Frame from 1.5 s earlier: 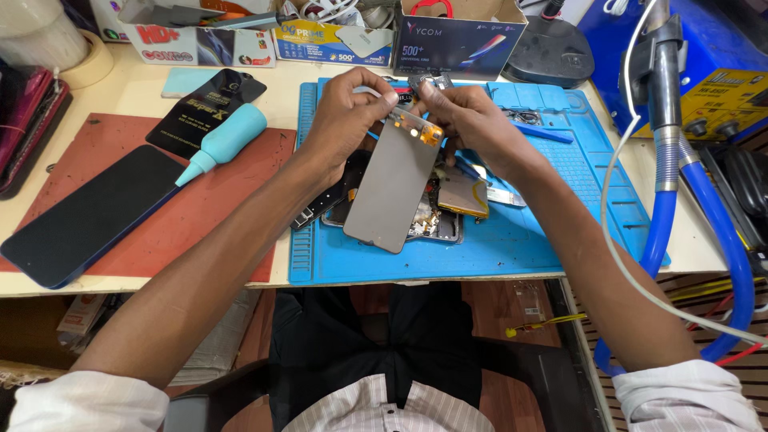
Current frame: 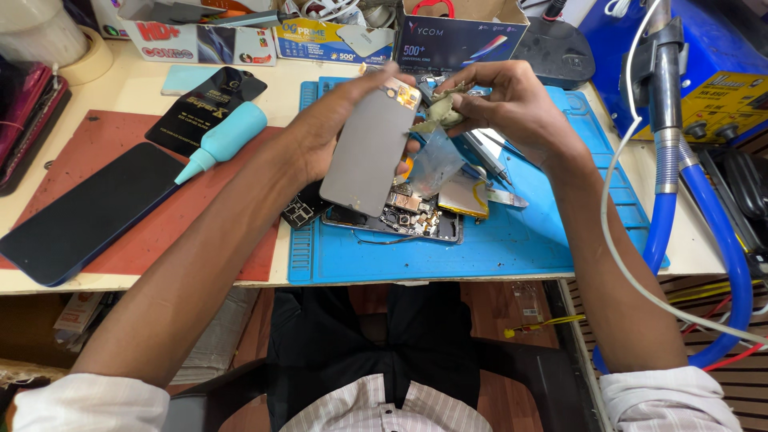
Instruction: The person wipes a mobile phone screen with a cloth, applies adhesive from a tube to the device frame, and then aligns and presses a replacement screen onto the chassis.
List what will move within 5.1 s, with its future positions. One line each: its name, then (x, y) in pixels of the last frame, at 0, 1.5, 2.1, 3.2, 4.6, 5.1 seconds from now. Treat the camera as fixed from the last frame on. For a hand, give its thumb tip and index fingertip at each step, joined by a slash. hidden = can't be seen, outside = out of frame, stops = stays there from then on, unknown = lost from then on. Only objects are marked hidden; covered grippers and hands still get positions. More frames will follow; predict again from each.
grey phone screen panel: (371, 146) (375, 163) (367, 152) (375, 128) (354, 118) (378, 142)
small greenish cloth: (443, 112) (421, 119) (420, 128) (361, 231) (418, 163) (406, 165)
left hand: (389, 67)/(413, 86) (392, 77)/(437, 123) (374, 65)/(417, 70) (339, 49)/(397, 50) (297, 48)/(355, 46) (372, 72)/(401, 74)
right hand: (451, 102)/(441, 95) (429, 113)/(410, 100) (432, 133)/(422, 121) (394, 227)/(384, 218) (433, 162)/(432, 153) (419, 164)/(417, 158)

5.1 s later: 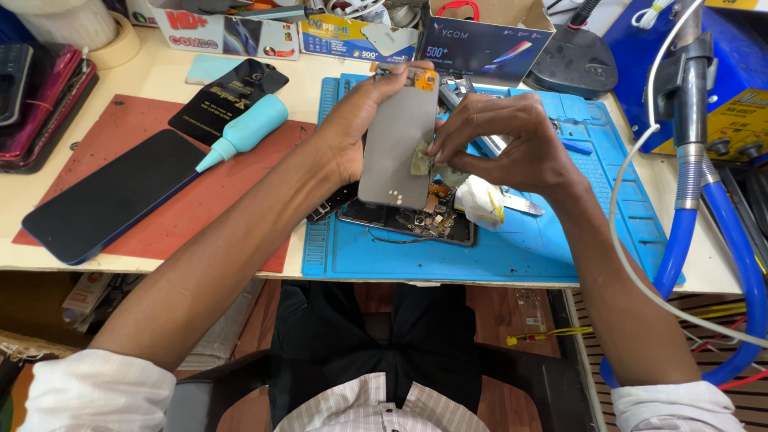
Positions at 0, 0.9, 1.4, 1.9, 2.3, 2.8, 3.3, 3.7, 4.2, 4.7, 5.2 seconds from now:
grey phone screen panel: (400, 138) (406, 181) (401, 171) (396, 124) (396, 118) (437, 96) (443, 150) stops
small greenish cloth: (430, 162) (469, 114) (427, 108) (390, 190) (475, 125) hidden hidden hidden hidden hidden hidden
left hand: (399, 67)/(427, 70) (445, 134)/(457, 107) (397, 50)/(458, 124) (361, 34)/(428, 46) (336, 32)/(409, 30) (336, 28)/(356, 18) (435, 62)/(432, 69) (363, 61)/(369, 60) outside outside outside
right hand: (443, 162)/(442, 156) (473, 102)/(476, 85) (435, 105)/(442, 93) (420, 184)/(419, 178) (470, 99)/(469, 77) (467, 103)/(453, 76) (450, 101)/(444, 82) (431, 76)/(413, 62) (437, 79)/(422, 67) (437, 87)/(426, 76) (433, 94)/(422, 81)

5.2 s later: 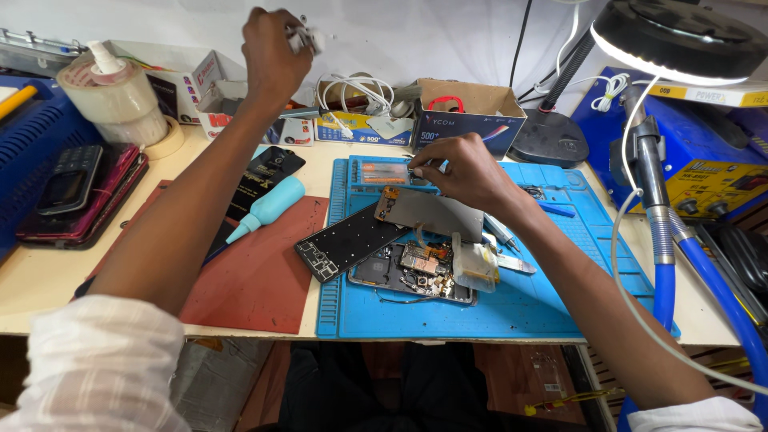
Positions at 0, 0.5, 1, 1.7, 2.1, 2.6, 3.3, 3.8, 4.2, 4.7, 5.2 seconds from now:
white glue tube with red label: (307, 38) (400, 161) (436, 153) (422, 164) (420, 169) (436, 172) (424, 170) (425, 177) (426, 180) (430, 172) (432, 181)
left hand: (308, 43)/(298, 24) (406, 178)/(402, 148) (443, 176)/(430, 137) (420, 176)/(422, 152) (409, 178)/(415, 154) (425, 184)/(432, 169) (424, 181)/(427, 175) (420, 184)/(421, 186) (423, 188)/(423, 193) (415, 178)/(428, 173) (407, 185)/(419, 189)
right hand: (419, 173)/(410, 162) (419, 186)/(415, 145) (443, 159)/(464, 155) (423, 194)/(424, 184) (418, 201)/(422, 182) (431, 192)/(440, 183) (431, 187)/(437, 181) (423, 196)/(429, 189) (425, 199)/(434, 199) (428, 191)/(434, 176) (427, 196)/(430, 178)

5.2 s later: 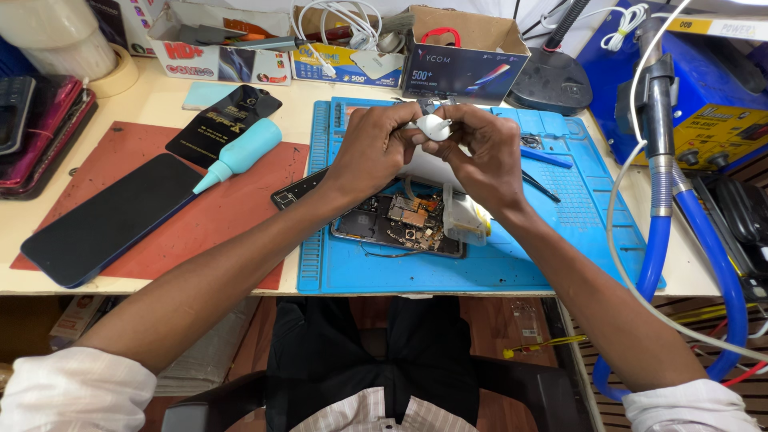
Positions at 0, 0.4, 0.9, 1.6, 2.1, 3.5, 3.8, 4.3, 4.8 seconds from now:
small greenish cloth: (466, 149) (466, 148) (467, 145) (475, 130) (466, 143) hidden hidden hidden hidden
white glue tube with red label: (433, 128) (434, 130) (433, 133) (381, 62) hidden hidden hidden hidden hidden
white glue tube with red label: hidden hidden hidden hidden hidden (360, 32) (341, 26) (366, 82) (378, 70)
coiled white cable: (337, 25) (337, 25) (337, 25) (337, 25) (337, 25) outside outside (321, 14) (321, 14)
thin white tape ring: hidden hidden hidden hidden hidden hidden outside (378, 59) (370, 60)
left hand: (405, 132)/(419, 138) (422, 131)/(422, 135) (419, 136)/(418, 135) (399, 83)/(385, 78) (333, 11)/outside (372, 45)/(355, 4) (349, 43)/outside (356, 64)/(355, 43) (381, 96)/(379, 80)
right hand: (426, 146)/(431, 124) (428, 143)/(431, 123) (426, 143)/(437, 125) (437, 122)/(446, 79) (430, 133)/(423, 122) (420, 152)/(413, 142) (420, 152)/(414, 143) (424, 153)/(413, 144) (425, 151)/(420, 139)

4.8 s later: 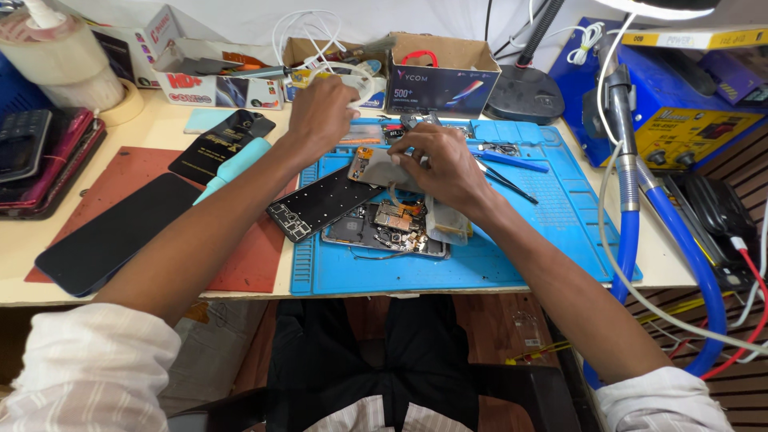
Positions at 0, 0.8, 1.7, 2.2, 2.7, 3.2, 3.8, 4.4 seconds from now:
white glue tube with red label: (355, 91) (362, 114) (392, 105) (394, 107) (385, 107) (390, 119) (385, 110) (402, 117)
thin white tape ring: (349, 84) (353, 79) (332, 95) stops
left hand: (359, 115)/(356, 100) (346, 131)/(357, 67) (398, 117)/(402, 110) (396, 134)/(394, 82) (383, 127)/(396, 96) (391, 126)/(397, 116) (390, 117)/(395, 118) (400, 128)/(408, 127)
right hand: (397, 160)/(392, 150) (390, 146)/(380, 95) (401, 132)/(405, 116) (398, 137)/(400, 123) (399, 141)/(389, 124) (403, 133)/(402, 125) (393, 139)/(396, 130) (407, 134)/(418, 127)

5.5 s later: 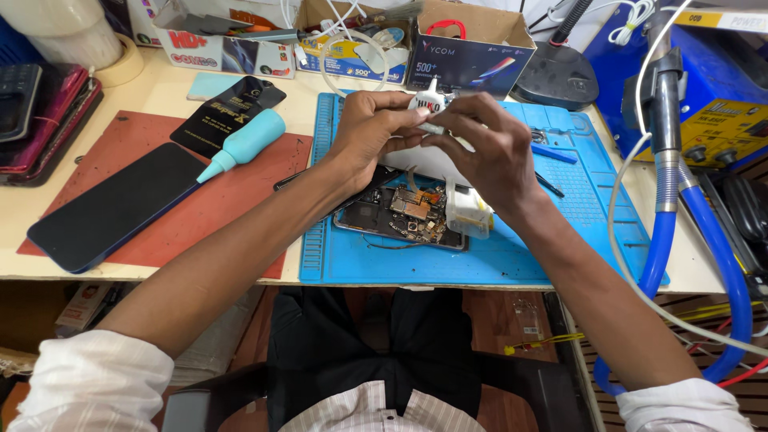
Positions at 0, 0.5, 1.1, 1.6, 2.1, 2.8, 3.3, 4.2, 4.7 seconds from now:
white glue tube with red label: (426, 108) (430, 102) (447, 117) (457, 119) (455, 120) (463, 133) (459, 129) (440, 118) (425, 138)
black phone panel with white markings: (300, 180) (300, 180) (300, 180) (300, 180) (300, 180) (300, 180) (300, 180) (339, 191) (334, 144)
left hand: (421, 113)/(428, 101) (428, 106)/(430, 99) (438, 114)/(448, 109) (446, 119)/(462, 115) (446, 117)/(447, 139) (448, 128)/(456, 154) (450, 128)/(458, 143) (360, 175)/(358, 118) (347, 120)/(354, 94)
right hand: (425, 139)/(431, 116) (427, 129)/(441, 118) (431, 130)/(450, 99) (442, 125)/(461, 108) (437, 135)/(453, 104) (440, 135)/(451, 117) (435, 142)/(450, 112) (437, 122)/(427, 121) (415, 151)/(414, 131)

